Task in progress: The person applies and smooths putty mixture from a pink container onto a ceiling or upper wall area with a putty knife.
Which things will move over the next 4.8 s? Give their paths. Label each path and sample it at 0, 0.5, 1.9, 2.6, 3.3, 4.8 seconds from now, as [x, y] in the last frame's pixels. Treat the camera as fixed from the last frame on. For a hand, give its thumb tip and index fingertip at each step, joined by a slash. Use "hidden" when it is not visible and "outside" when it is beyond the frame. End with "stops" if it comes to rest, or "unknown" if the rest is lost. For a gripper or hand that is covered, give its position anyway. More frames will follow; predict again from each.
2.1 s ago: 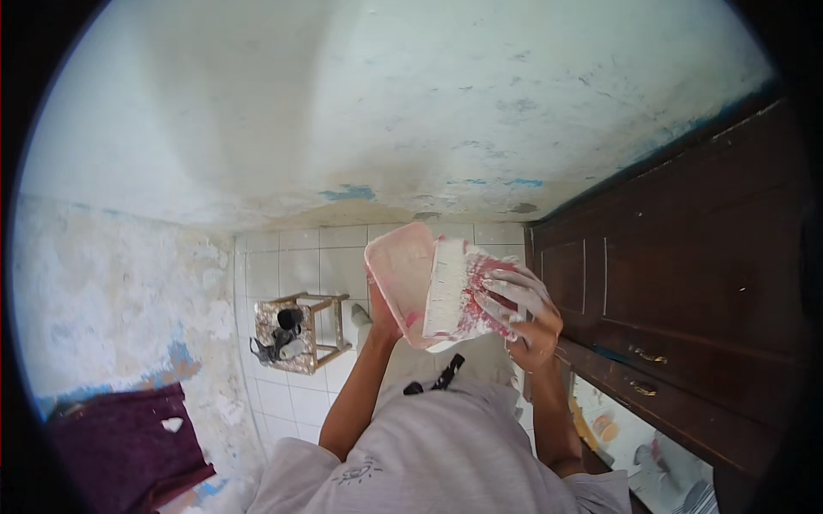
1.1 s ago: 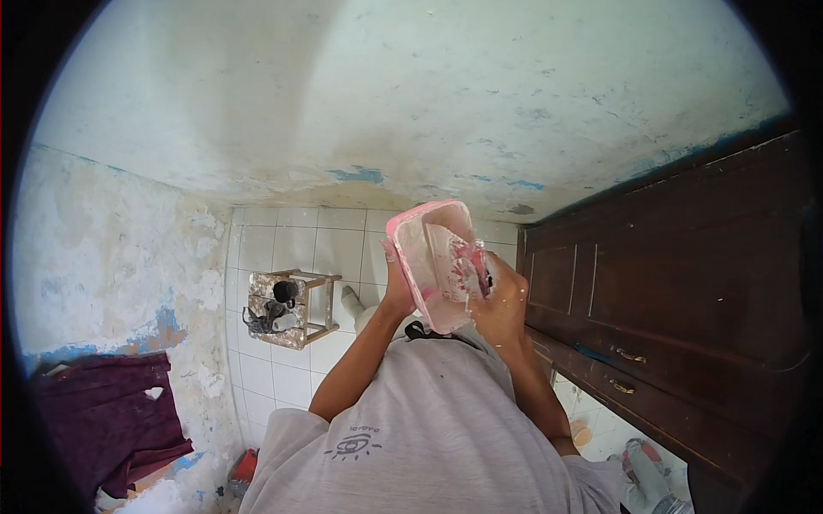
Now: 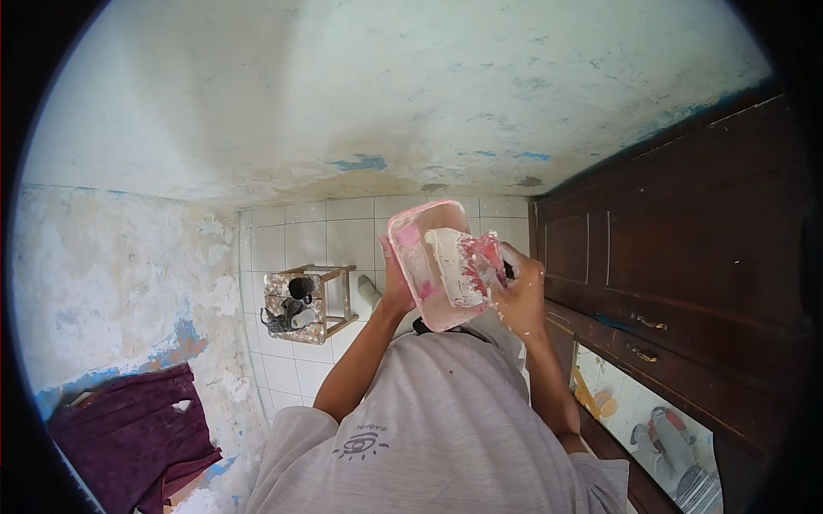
pink plastic container: [437, 265] [426, 264] [415, 267] [382, 293] [380, 303] [381, 307]
red-handled putty knife: [465, 266] [430, 268] [462, 261] [481, 195] [461, 185] [448, 186]
left hand: [378, 238]/[428, 223] [373, 253]/[426, 227] [365, 247]/[402, 230] [349, 282]/[372, 274] [353, 289]/[374, 282] [354, 292]/[376, 287]
right hand: [484, 272]/[483, 253] [451, 281]/[447, 246] [475, 255]/[469, 249] [484, 193]/[484, 190] [467, 181]/[465, 180] [453, 177]/[451, 178]

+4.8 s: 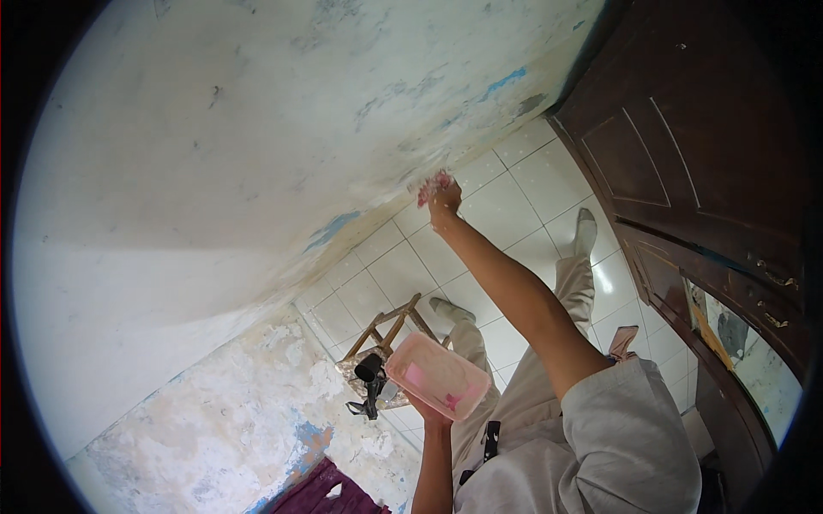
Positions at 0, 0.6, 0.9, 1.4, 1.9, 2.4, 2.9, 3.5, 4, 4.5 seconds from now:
red-handled putty knife: [432, 186] [435, 186] [421, 162] [475, 167] [438, 149] [440, 114] [475, 121] [462, 131] [465, 166] [442, 143]
left hand: [399, 379]/[422, 356] [396, 379]/[416, 356] [400, 378]/[421, 355] [400, 372]/[423, 349] stops
right hand: [429, 173]/[429, 174] [438, 180]/[435, 178] [423, 158]/[422, 157] [480, 156]/[474, 156] [446, 152]/[448, 142] [432, 122]/[438, 116] [473, 116]/[473, 116] [459, 127]/[461, 127] [462, 157]/[462, 150] [448, 146]/[448, 138]

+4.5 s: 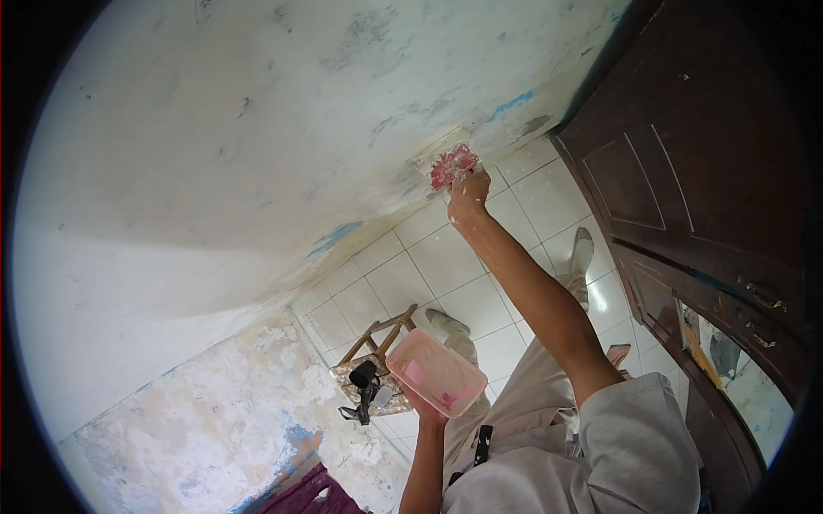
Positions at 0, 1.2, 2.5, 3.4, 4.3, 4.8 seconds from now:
pink plastic container: [436, 373] [439, 369] [444, 367] [423, 355] [402, 362] [400, 364]
red-handled putty knife: [449, 161] [494, 166] [448, 189] [478, 187] [405, 427] [420, 381]
left hand: [399, 376]/[422, 354] [402, 370]/[426, 350] [409, 366]/[433, 348] [384, 360]/[405, 336] [331, 363]/[359, 307] [337, 373]/[368, 313]
right hand: [454, 163]/[455, 156] [493, 158]/[493, 154] [451, 195]/[450, 182] [481, 198]/[478, 182] [426, 435]/[408, 414] [428, 389]/[406, 367]

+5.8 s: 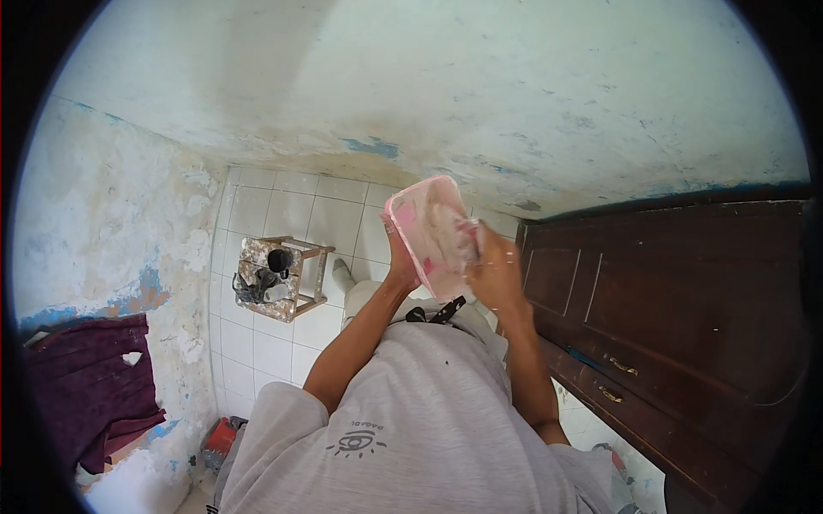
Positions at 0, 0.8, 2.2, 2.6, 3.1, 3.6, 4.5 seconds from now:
pink plastic container: [432, 238] [438, 247] stops
red-handled putty knife: [455, 238] [460, 246] [439, 255] [453, 257] [435, 262] [444, 266] [443, 259]
left hand: [384, 212]/[438, 195] [392, 223]/[441, 209] [392, 223]/[441, 213] [394, 224]/[445, 208] [392, 224]/[434, 207] [391, 227]/[438, 211] [391, 225]/[440, 211]
right hand: [460, 245]/[464, 226] [456, 252]/[457, 236] [455, 266]/[460, 236] [460, 264]/[465, 238] [448, 271]/[449, 247] stops

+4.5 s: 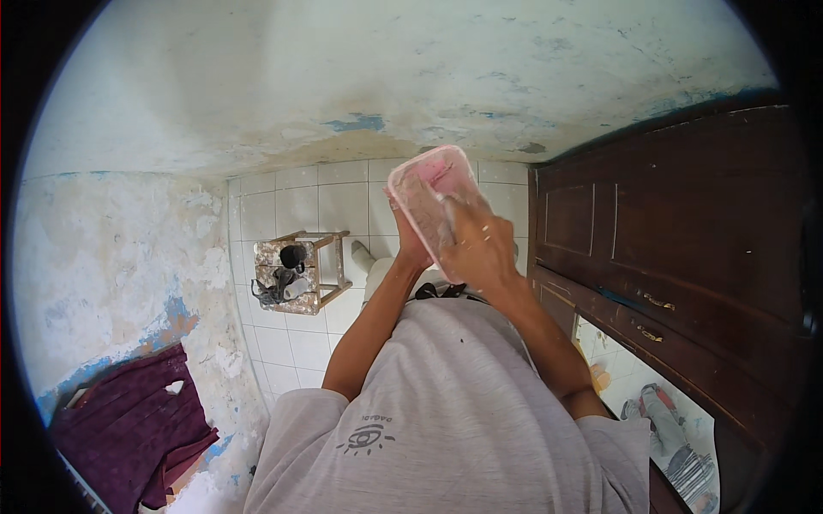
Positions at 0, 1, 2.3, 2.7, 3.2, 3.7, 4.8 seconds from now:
red-handled putty knife: [437, 216] [449, 221] [450, 218] [469, 205] [454, 208] [451, 221] [451, 228]
left hand: [381, 193]/[430, 168] [385, 194]/[437, 169] [384, 191]/[427, 164] [393, 189]/[441, 165] [402, 190]/[443, 169] [390, 194]/[428, 173] [396, 193]/[437, 175]
right hand: [449, 225]/[446, 198] [456, 233]/[455, 213] [464, 227]/[456, 203] [467, 217]/[462, 192] [469, 214]/[466, 184] [461, 243]/[458, 214] [463, 237]/[468, 208]

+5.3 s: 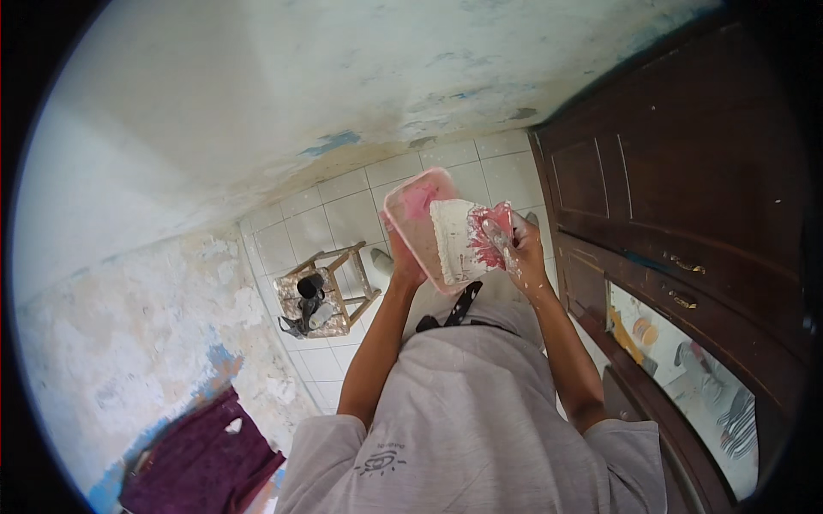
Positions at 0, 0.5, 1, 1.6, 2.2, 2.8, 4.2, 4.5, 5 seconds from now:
pink plastic container: [431, 229] [424, 233] [414, 258] [413, 256] [417, 258] [409, 261] [415, 257] [402, 257] [410, 248]
red-handled putty knife: [473, 239] [523, 150] [520, 101] [457, 116] [515, 96] [545, 111] [472, 96] [460, 125] [422, 114]
left hand: [380, 214]/[422, 193] [393, 220]/[415, 209] [384, 246]/[405, 236] [386, 245]/[407, 235] [391, 247]/[414, 237] [383, 252]/[404, 242] [388, 250]/[407, 237] [374, 249]/[398, 237] [380, 241]/[402, 231]
right hand: [483, 231]/[480, 228] [529, 157]/[527, 149] [514, 107]/[520, 100] [458, 135]/[459, 123] [505, 102]/[509, 99] [540, 118]/[544, 115] [464, 94]/[474, 95] [458, 128]/[461, 126] [426, 127]/[433, 121]

